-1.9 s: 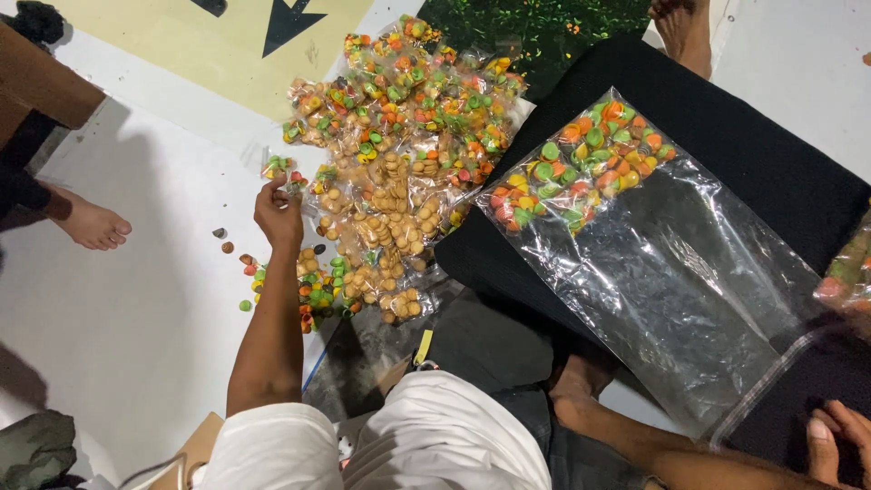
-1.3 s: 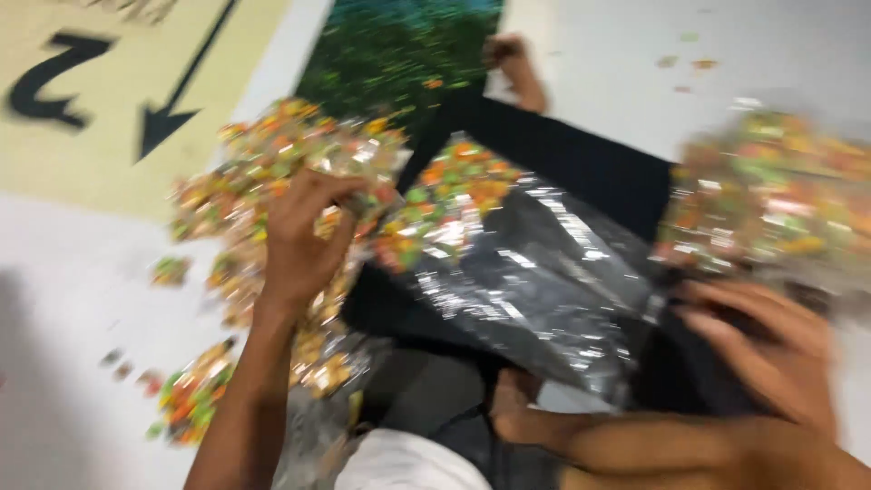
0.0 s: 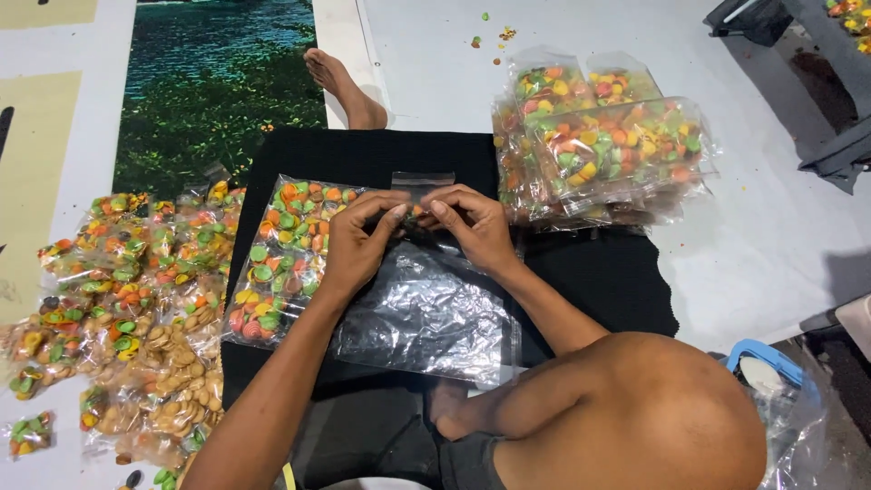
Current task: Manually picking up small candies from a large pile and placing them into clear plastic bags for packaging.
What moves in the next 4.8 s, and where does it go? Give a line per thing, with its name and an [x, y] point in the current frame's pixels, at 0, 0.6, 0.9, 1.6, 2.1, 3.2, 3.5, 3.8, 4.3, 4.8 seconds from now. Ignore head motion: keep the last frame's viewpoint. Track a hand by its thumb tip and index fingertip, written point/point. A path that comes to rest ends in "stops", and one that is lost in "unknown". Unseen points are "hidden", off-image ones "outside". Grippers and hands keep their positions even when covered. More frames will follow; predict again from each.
small clear packet of colorful candies: [421, 207] [412, 211] [406, 217] [413, 215] [407, 206] [499, 284] [512, 294] [508, 299] [514, 308] [417, 310]
large clear bag with candy packets: [374, 279] [374, 279] [374, 279] [374, 279] [374, 279] [374, 279] [374, 279] [369, 265] [369, 258] [357, 249]
left hand: [405, 208]/[411, 211] [406, 218]/[393, 215] [411, 220]/[395, 186] [416, 225]/[414, 209] [409, 222]/[396, 189] [299, 329]/[271, 305] [372, 336]/[355, 316] [467, 365]/[441, 337] [437, 347]/[436, 340] [437, 333]/[440, 334]
right hand: [433, 203]/[424, 209] [416, 227]/[421, 223] [417, 228]/[424, 221] [422, 220]/[419, 207] [429, 219]/[421, 194] [513, 282]/[515, 271] [526, 293]/[531, 268] [526, 298]/[524, 289] [535, 300]/[524, 298] [451, 319]/[426, 307]

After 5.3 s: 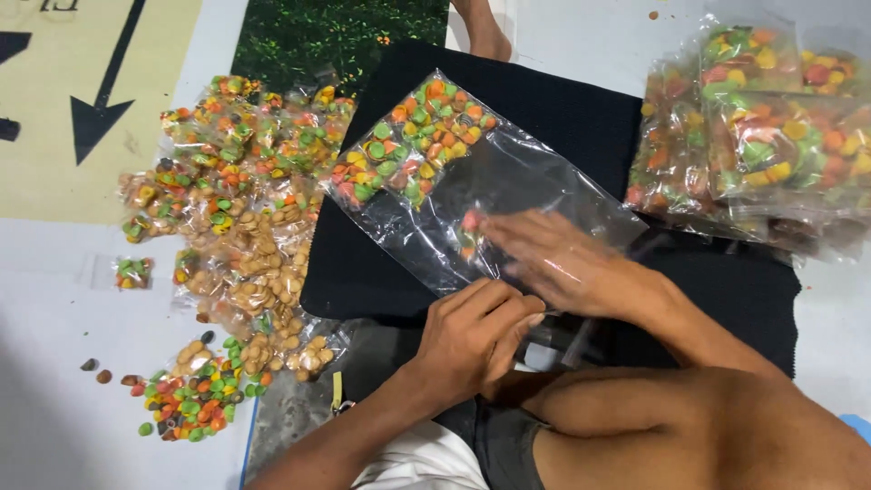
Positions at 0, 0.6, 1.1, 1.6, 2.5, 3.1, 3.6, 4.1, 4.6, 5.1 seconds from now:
small clear packet of colorful candies: [470, 233] [391, 221] [388, 213] hidden hidden hidden hidden hidden hidden hidden
large clear bag with candy packets: [476, 195] [483, 208] [489, 210] [498, 232] [482, 233] [499, 252] [462, 256] [450, 249] [435, 255] [445, 233]
left hand: [535, 305]/[541, 311] [537, 332]/[545, 322] [546, 339]/[561, 329] [454, 348]/[438, 222] [460, 326]/[452, 251] [434, 304]/[439, 261] [368, 278]/[394, 265] [341, 261]/[353, 255] [359, 246]/[365, 250] [358, 248]/[355, 230]
right hand: [513, 263]/[484, 228] [436, 259]/[395, 228] [434, 256]/[400, 232] [535, 316]/[516, 258] [643, 268]/[659, 230] [708, 268]/[699, 222] [556, 276]/[551, 208] [544, 233]/[536, 229] [526, 227]/[522, 236] [517, 196]/[525, 216]

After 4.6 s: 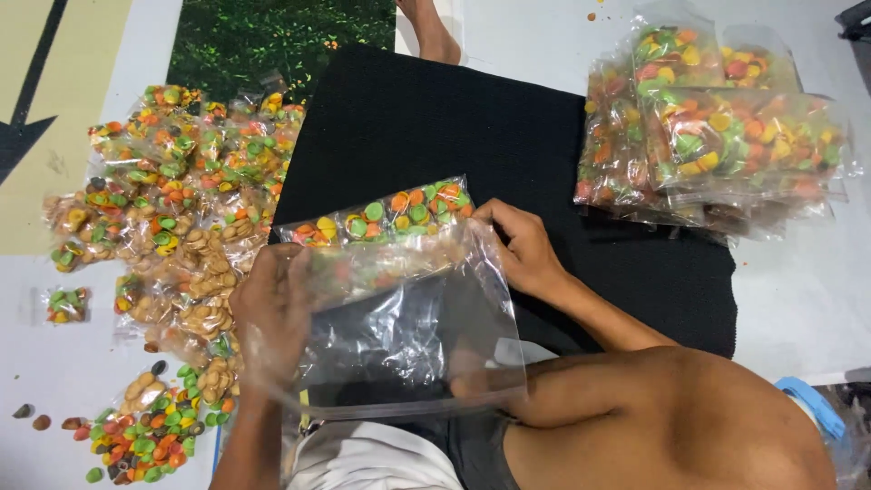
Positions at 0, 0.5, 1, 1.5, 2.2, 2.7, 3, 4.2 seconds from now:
large clear bag with candy packets: [388, 259] [400, 236] [400, 223] [401, 222] [399, 242] [399, 225] [392, 218] [752, 56]
left hand: [305, 254]/[314, 258] [308, 256]/[305, 238] [304, 234]/[308, 224] [284, 217]/[293, 220] [339, 299]/[335, 295] [318, 227]/[306, 233] [320, 218]/[283, 184] [590, 68]/[604, 45]
right hand: [475, 225]/[473, 234] [466, 195]/[475, 214] [458, 198]/[473, 157] [468, 202]/[472, 178] [482, 279]/[482, 261] [463, 221]/[470, 223] [459, 220]/[465, 171] [860, 130]/outside

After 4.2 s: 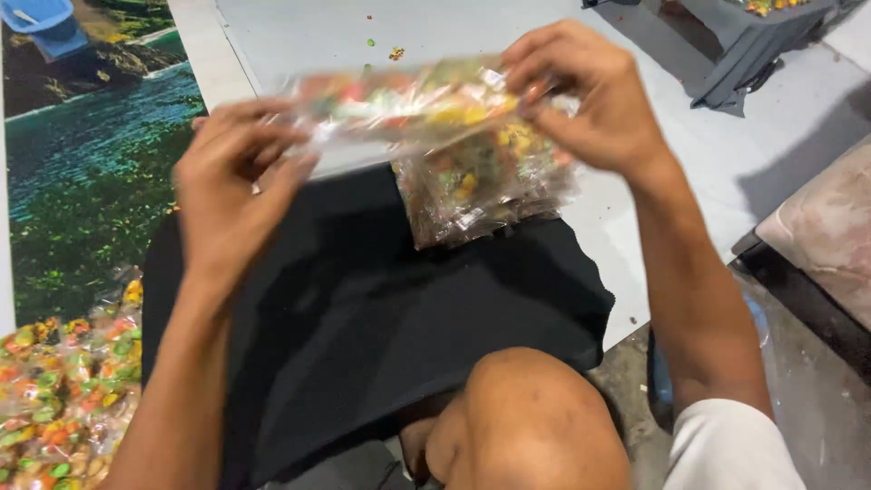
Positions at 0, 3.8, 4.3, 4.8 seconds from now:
large clear bag with candy packets: [406, 103] hidden hidden [474, 73]
large empty clear plastic bag: hidden [795, 403] [824, 273] [374, 232]
right hand: [518, 110]/[513, 91] outside outside [296, 233]/[307, 231]

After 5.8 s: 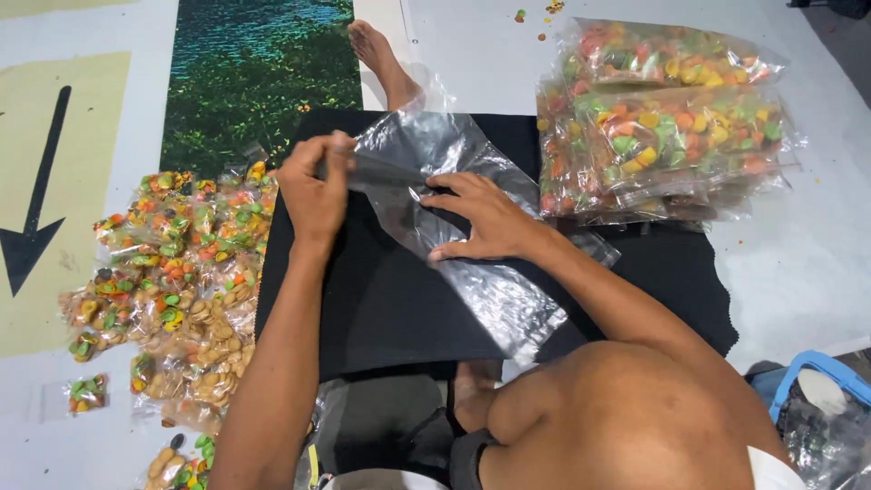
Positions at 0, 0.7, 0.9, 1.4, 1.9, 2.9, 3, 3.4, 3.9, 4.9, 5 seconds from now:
large empty clear plastic bag: [456, 231] [414, 223] [406, 237] [390, 248] [377, 243] [375, 222] [377, 221] [381, 213] [384, 214] [418, 233] [398, 241]
left hand: [342, 135]/[358, 145] [386, 205]/[383, 168] [422, 217]/[412, 186] [410, 212]/[393, 204] [421, 224]/[405, 209] [429, 234]/[408, 212] [427, 222]/[407, 214] [417, 193]/[403, 195] [387, 172]/[369, 144] [436, 181]/[417, 134] [429, 178]/[416, 134]
right hand: [431, 259]/[420, 203] [447, 204]/[457, 162] [441, 213]/[443, 175] [450, 213]/[451, 181] [428, 238]/[426, 193] [439, 213]/[457, 177] [442, 213]/[454, 180] [453, 198]/[475, 140] [495, 199]/[476, 144] [468, 192]/[458, 178] [444, 224]/[434, 195]

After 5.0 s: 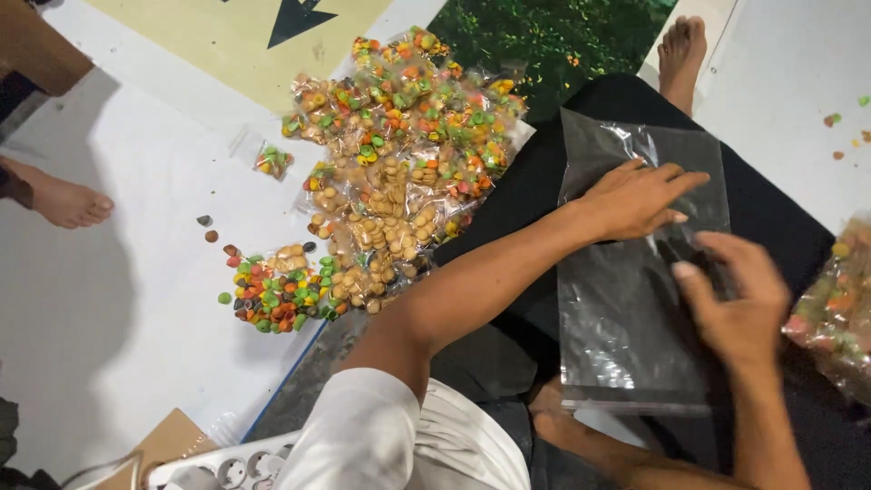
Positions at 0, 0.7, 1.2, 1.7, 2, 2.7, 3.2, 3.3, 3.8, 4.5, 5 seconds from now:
large empty clear plastic bag: [645, 259] [651, 261] [654, 276] [706, 298] stops
small clear packet of colorful candies: hidden [365, 95] [456, 77] [737, 238] [758, 244] [747, 254] [756, 250] [765, 240] [762, 237] [748, 247] [739, 266]
left hand: [678, 218]/[706, 171] [404, 118]/[385, 91] [432, 77]/[444, 83] [766, 235]/[755, 217] [759, 254]/[773, 172] [760, 247]/[756, 240] [756, 245]/[754, 241] [751, 244]/[743, 238] [751, 252]/[728, 241] [742, 264]/[757, 216] [737, 264]/[749, 253]
right hand: [686, 272]/[702, 241] [661, 277]/[673, 247] [658, 280]/[670, 252] [752, 267]/[749, 240] [743, 263]/[754, 250] [765, 263]/[762, 253] [777, 261]/[773, 252] [776, 263]/[770, 254] [766, 269]/[753, 267] [751, 263]/[762, 261] [725, 278]/[752, 259]

